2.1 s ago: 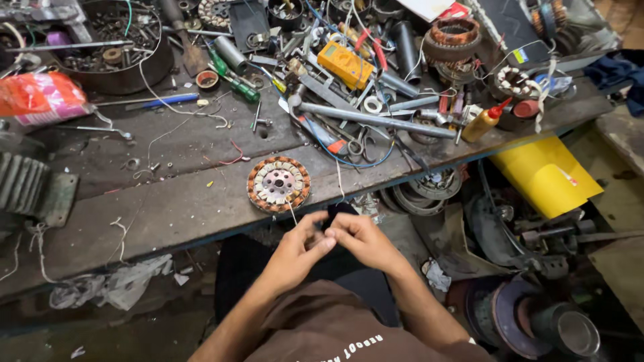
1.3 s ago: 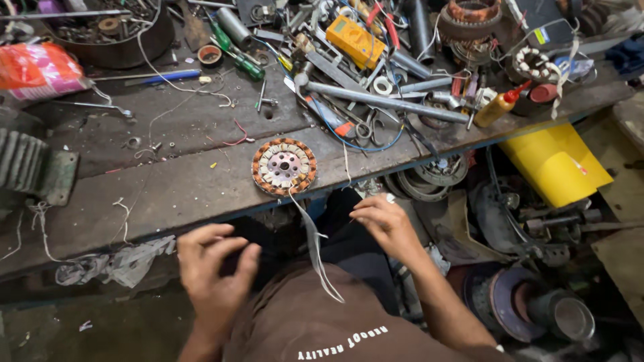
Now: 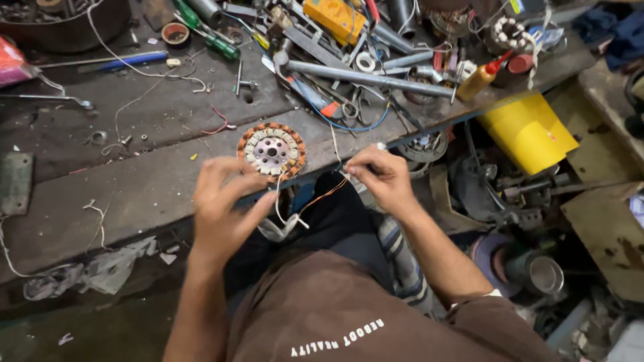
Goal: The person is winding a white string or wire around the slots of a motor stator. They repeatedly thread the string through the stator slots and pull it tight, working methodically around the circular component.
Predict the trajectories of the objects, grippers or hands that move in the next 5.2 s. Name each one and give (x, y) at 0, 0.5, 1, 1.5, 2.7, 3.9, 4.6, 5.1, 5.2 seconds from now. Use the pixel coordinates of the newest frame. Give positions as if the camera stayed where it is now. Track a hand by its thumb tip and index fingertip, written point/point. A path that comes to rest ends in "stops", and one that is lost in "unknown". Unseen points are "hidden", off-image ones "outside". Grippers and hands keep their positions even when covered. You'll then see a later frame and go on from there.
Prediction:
round copper-wound motor stator: (272, 152) (275, 147) (275, 153) (275, 155) (276, 159) (281, 164) (277, 153) (262, 159) (257, 162)
white string with copper wire tip: (282, 223) (259, 205) (237, 197) (235, 204) (235, 169) (333, 203) (300, 184) (305, 192) (301, 194)
left hand: (270, 201)/(257, 182) (296, 184)/(284, 166) (296, 183)/(282, 167) (296, 187)/(280, 167) (274, 158)/(270, 158) (277, 160)/(279, 150) (288, 180)/(285, 170) (281, 191)/(271, 174) (275, 193)/(266, 177)
right hand: (350, 169)/(349, 166) (296, 152)/(297, 150) (290, 155)/(290, 152) (290, 163)/(290, 158) (299, 180)/(293, 171) (408, 234)/(405, 235) (301, 206)/(299, 195) (329, 206)/(324, 212) (325, 210)/(320, 217)

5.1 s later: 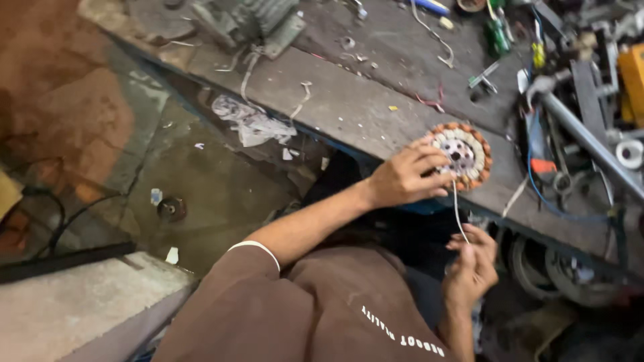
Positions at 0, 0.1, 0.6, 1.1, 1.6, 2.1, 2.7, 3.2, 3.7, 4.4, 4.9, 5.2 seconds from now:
round copper-wound motor stator: (457, 157) (451, 156) (444, 154) (480, 165) (480, 165) (480, 165) (480, 165) (480, 165) (480, 165) (480, 165) (473, 169) (469, 162)
white string with copper wire tip: (457, 213) (459, 213) (433, 195) (450, 214) (424, 220) (426, 238) (409, 189) (416, 205) (414, 232) (446, 192) (419, 172) (407, 164)
left hand: (443, 194)/(454, 174) (438, 191)/(447, 173) (433, 193)/(442, 176) (430, 242)/(440, 235) (384, 297)/(393, 280) (417, 214)/(401, 220) (416, 252)/(420, 233) (388, 261)/(400, 244) (362, 280)/(363, 266) (443, 217)/(437, 217) (443, 153)/(444, 158) (439, 133)/(436, 133)
right hand: (468, 244)/(455, 244) (468, 244)/(455, 245) (449, 208)/(442, 226) (465, 261)/(450, 261) (419, 253)/(411, 255) (461, 289)/(456, 288) (407, 271)/(405, 266) (416, 263)/(413, 253) (423, 271)/(417, 256) (454, 232)/(467, 216) (502, 182)/(506, 172) (491, 161)/(493, 152)

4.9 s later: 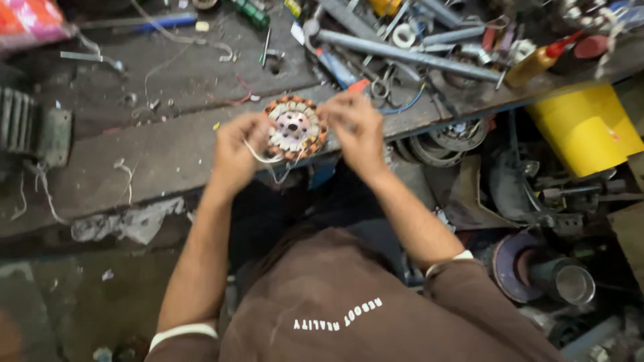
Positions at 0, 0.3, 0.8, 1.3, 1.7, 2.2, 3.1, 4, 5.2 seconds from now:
round copper-wound motor stator: (294, 128) (293, 121) (292, 126) (290, 127) (288, 128) (291, 128) (304, 108) (305, 103) (286, 121)
white string with copper wire tip: (264, 159) (254, 157) (260, 169) (262, 174) (257, 174) (250, 167) (252, 164) (263, 170) (278, 182)
left hand: (269, 130)/(276, 132) (258, 113)/(257, 115) (262, 114)/(261, 116) (266, 116)/(264, 116) (286, 139)/(285, 129) (284, 139)/(282, 134) (289, 126)/(287, 117) (289, 126)/(284, 122) (240, 224)/(235, 217)
right hand: (325, 120)/(321, 111) (310, 109)/(305, 101) (300, 124)/(297, 118) (302, 134)/(301, 129) (298, 122)/(292, 119) (296, 127)/(294, 124) (309, 127)/(304, 122) (308, 125)/(304, 119) (302, 123)/(304, 119)

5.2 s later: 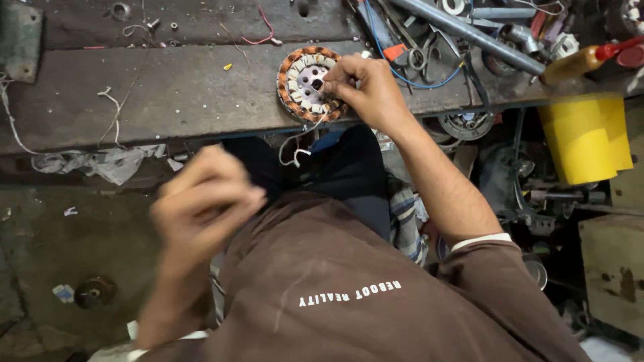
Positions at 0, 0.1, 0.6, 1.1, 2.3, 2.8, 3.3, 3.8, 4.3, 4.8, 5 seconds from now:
round copper-wound motor stator: (314, 83) (314, 85) (318, 86) (308, 94) (311, 91) (309, 89) (311, 89) (310, 89) (312, 94) (311, 101) (311, 101)
white string with copper wire tip: (290, 151) (293, 159) (322, 153) (301, 163) (292, 164) (277, 141) (308, 161) (314, 168) (302, 174) (315, 186) (331, 127)
left hand: (257, 205)/(252, 196) (288, 184)/(283, 178) outside/(243, 360) (290, 271)/(288, 262) (293, 188)/(288, 186) (293, 187)/(288, 185) (293, 187)/(288, 186) (292, 186)/(288, 184) stops
right hand: (329, 88)/(331, 83) (326, 89)/(329, 84) (332, 97)/(330, 92) (324, 108)/(319, 101) (324, 105)/(312, 93) (320, 92)/(317, 87) (316, 96)/(312, 93) (320, 105)/(318, 102) (332, 116)/(335, 106) (329, 140)/(329, 131) (340, 136)/(342, 132)

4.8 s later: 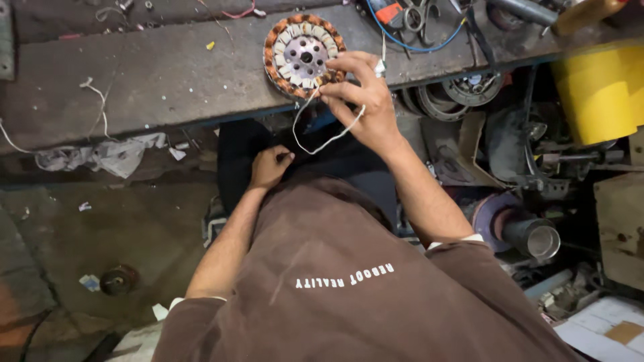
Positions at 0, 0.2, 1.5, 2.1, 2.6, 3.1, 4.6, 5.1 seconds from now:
white string with copper wire tip: (312, 151) (327, 85) (331, 106) (324, 93) (338, 112) (370, 144) (278, 107) (272, 95)
left hand: (292, 154)/(288, 152) (291, 155)/(287, 153) (321, 95)/(319, 74) (319, 94)/(308, 78) (319, 109)/(314, 96) (345, 139)/(341, 138) (271, 90)/(270, 97) (257, 63)/(255, 64)
right hand: (325, 100)/(325, 90) (337, 95)/(339, 90) (346, 129)/(349, 110) (355, 102)/(349, 119) (352, 140)/(347, 143) (418, 167)/(416, 168) (316, 43)/(315, 37) (315, 39)/(315, 33)

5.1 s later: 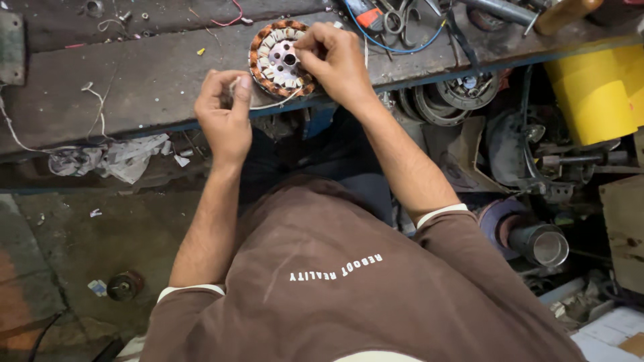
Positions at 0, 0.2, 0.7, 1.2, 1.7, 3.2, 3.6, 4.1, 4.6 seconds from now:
white string with copper wire tip: (264, 106) (262, 105) (273, 107) (268, 109) (268, 110) (254, 120) (278, 124) (295, 121) (278, 114)
left hand: (247, 76)/(246, 78) (254, 82)/(235, 62) (261, 88)/(243, 61) (260, 92)/(259, 78) (256, 85)/(257, 75) (230, 82)/(232, 63) (295, 71)/(289, 68) (297, 77)/(291, 74) (277, 74)/(276, 66)
right hand: (302, 53)/(302, 48) (301, 57)/(300, 50) (298, 66)/(294, 61) (302, 64)/(292, 58) (305, 67)/(293, 60) (304, 65)/(299, 62) (302, 52)/(301, 46) (305, 48)/(303, 41) (298, 45)/(296, 40)

